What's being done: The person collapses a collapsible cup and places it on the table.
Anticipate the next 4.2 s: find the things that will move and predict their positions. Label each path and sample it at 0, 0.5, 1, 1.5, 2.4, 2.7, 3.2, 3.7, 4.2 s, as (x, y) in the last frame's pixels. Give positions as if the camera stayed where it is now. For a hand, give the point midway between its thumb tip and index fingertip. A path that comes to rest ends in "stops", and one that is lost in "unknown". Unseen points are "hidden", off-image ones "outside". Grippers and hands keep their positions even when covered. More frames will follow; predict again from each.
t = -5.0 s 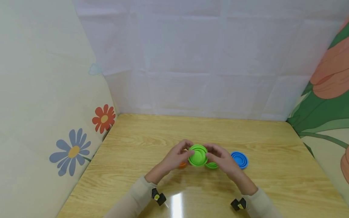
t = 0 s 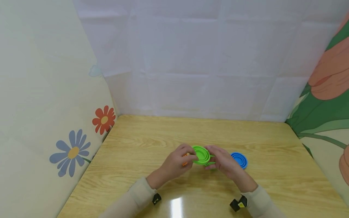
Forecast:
green collapsible cup: (201, 155) (202, 156) (201, 156) (200, 154) (193, 150) (189, 148) (185, 142) (185, 140) (187, 139)
left hand: (183, 158) (183, 161) (181, 152) (181, 148) (176, 146) (172, 144) (168, 139) (168, 137) (171, 136)
right hand: (192, 147) (193, 149) (195, 147) (195, 146) (188, 143) (183, 141) (179, 136) stops

